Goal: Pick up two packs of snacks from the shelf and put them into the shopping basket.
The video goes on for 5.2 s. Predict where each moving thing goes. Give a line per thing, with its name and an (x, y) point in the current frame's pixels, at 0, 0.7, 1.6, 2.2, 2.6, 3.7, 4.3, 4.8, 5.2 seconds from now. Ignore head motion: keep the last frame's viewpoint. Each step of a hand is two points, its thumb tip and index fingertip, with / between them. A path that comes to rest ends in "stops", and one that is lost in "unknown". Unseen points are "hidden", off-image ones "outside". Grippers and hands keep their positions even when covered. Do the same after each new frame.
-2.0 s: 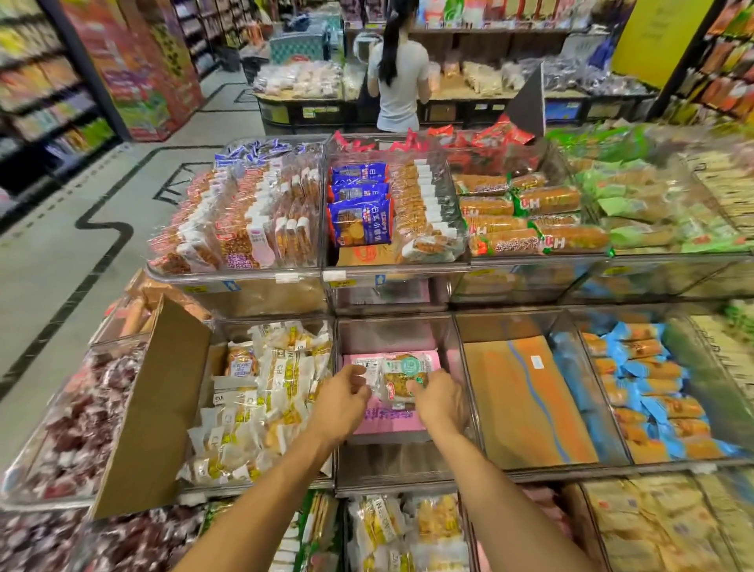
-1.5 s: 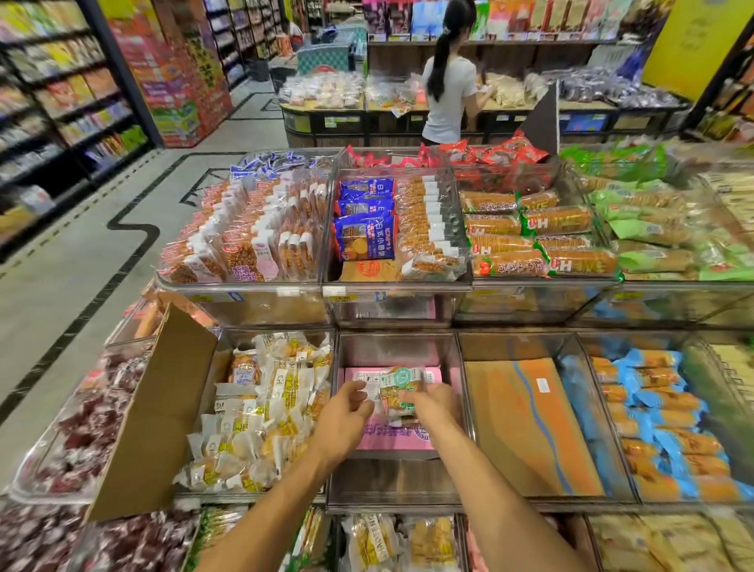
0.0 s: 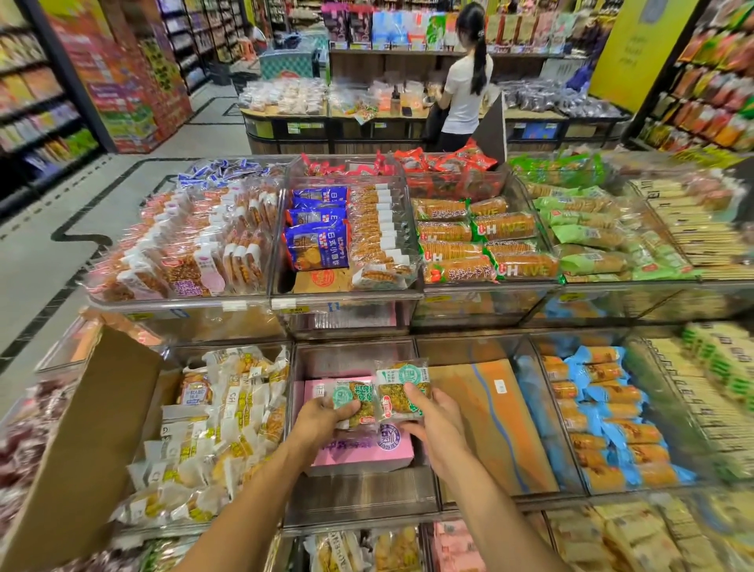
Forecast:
clear snack packs with teal label: (351, 401) (421, 443) outside outside outside outside outside stops
clear snack packs with teal label: (403, 390) (505, 466) outside outside outside outside outside stops
left hand: (363, 408)/(349, 414) (426, 452)/(425, 447) outside outside outside outside outside outside outside
right hand: (401, 381)/(413, 383) (512, 462)/(539, 459) outside outside outside outside outside outside outside

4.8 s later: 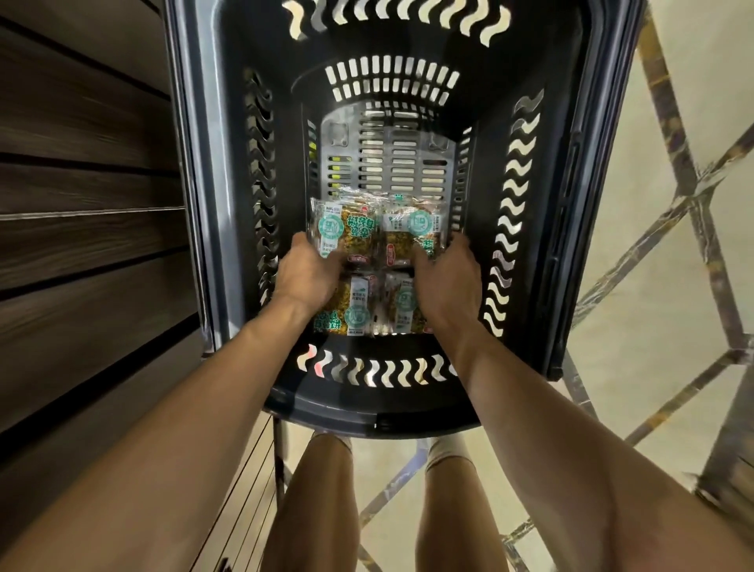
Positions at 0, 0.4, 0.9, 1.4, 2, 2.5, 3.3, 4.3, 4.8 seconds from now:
clear snack packs with teal label: (348, 303) (348, 303) (351, 304) (343, 341) hidden hidden hidden hidden hidden
clear snack packs with teal label: (405, 304) (413, 302) (418, 302) (465, 340) hidden hidden hidden hidden hidden
left hand: (339, 245)/(315, 243) (337, 305)/(320, 302) (359, 319)/(327, 301) (353, 358)/(316, 332) unknown
right hand: (413, 242)/(449, 235) (417, 311)/(437, 310) (400, 304)/(421, 305) (446, 355)/(486, 376) unknown

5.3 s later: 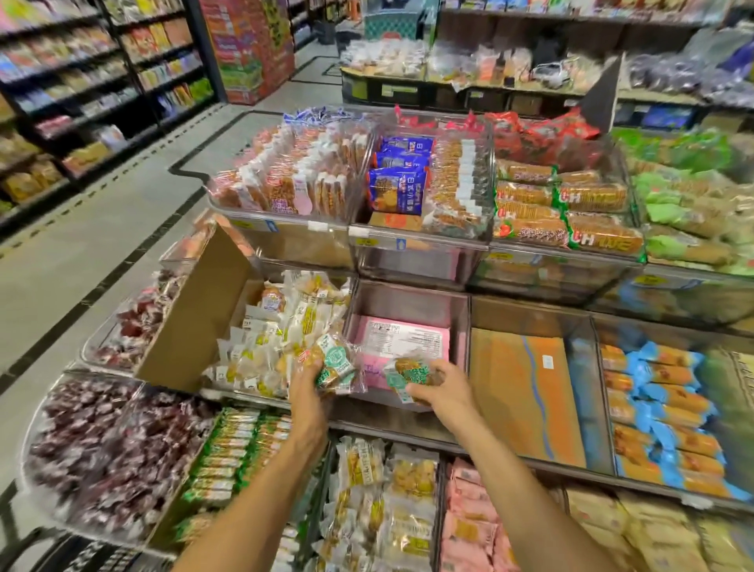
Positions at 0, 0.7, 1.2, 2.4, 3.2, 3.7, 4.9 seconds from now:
clear snack packs with teal label: (410, 377) (383, 374) (377, 382) (367, 407) (366, 404) (370, 402) (370, 417)
left hand: (320, 361)/(328, 358) (316, 363)/(324, 358) (316, 363)/(324, 358) (318, 363)/(328, 361) (317, 363)/(326, 360) (318, 363)/(328, 363) (333, 370)/(334, 357)
right hand: (403, 391)/(415, 372) (382, 375)/(398, 355) (373, 367)/(379, 375) (398, 373)/(389, 396) (379, 370)/(380, 384) (383, 382)/(384, 391) (373, 368)/(372, 374)

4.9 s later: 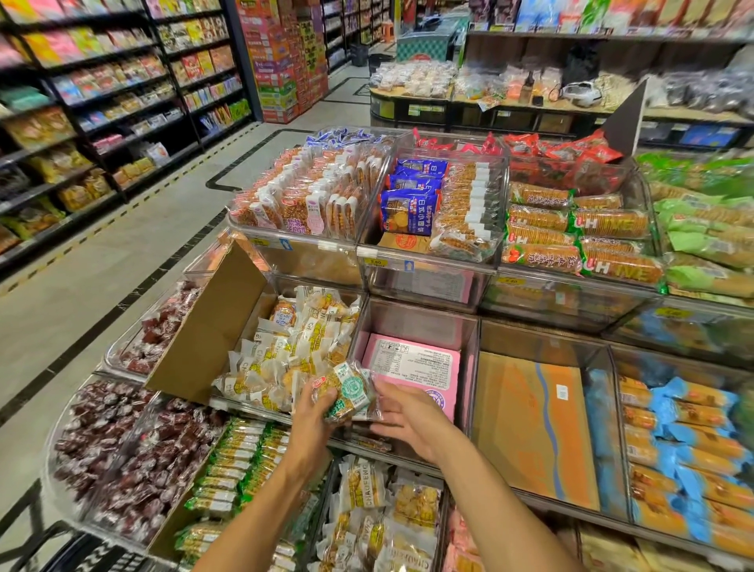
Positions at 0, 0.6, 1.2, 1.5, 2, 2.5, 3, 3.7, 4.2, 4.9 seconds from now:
clear snack packs with teal label: (345, 392) (362, 393) (416, 384) (429, 383) (433, 388) (392, 407) (372, 413) stops
left hand: (334, 389)/(337, 375) (354, 392)/(346, 372) (394, 391)/(368, 433) (409, 387)/(394, 415) (409, 391)/(394, 425) (344, 362)/(359, 380) (338, 367)/(350, 371) (340, 369)/(347, 372) (342, 369)/(347, 372) (364, 371)/(362, 357)
right hand: (374, 389)/(374, 395) (394, 380)/(384, 378) (425, 393)/(433, 379) (438, 394)/(447, 382) (439, 394)/(451, 381) (397, 418)/(395, 394) (378, 425)/(378, 396) (400, 380)/(394, 417) (395, 379)/(393, 421) (395, 373)/(399, 396)

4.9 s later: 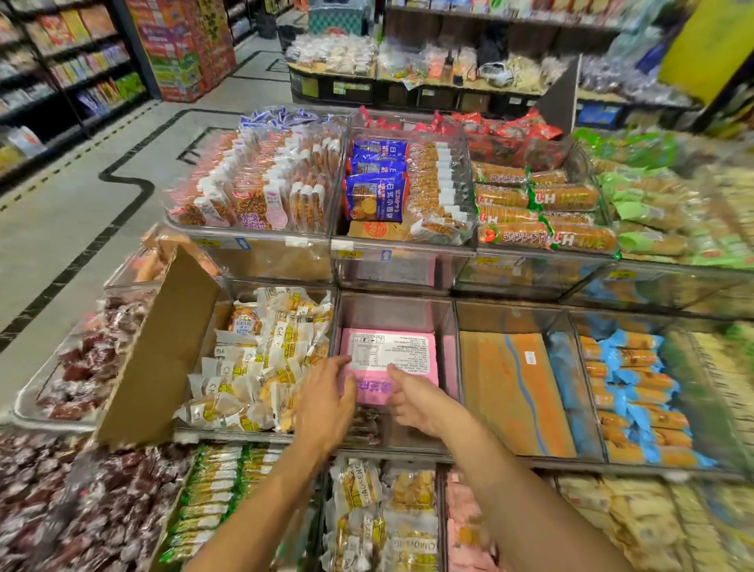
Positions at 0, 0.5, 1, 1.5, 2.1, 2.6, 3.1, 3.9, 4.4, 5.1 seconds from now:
left hand: (354, 371)/(348, 357) (440, 354)/(424, 326) outside outside outside outside outside outside outside outside
right hand: (383, 368)/(387, 390) (490, 362)/(513, 327) outside outside outside outside outside outside outside outside

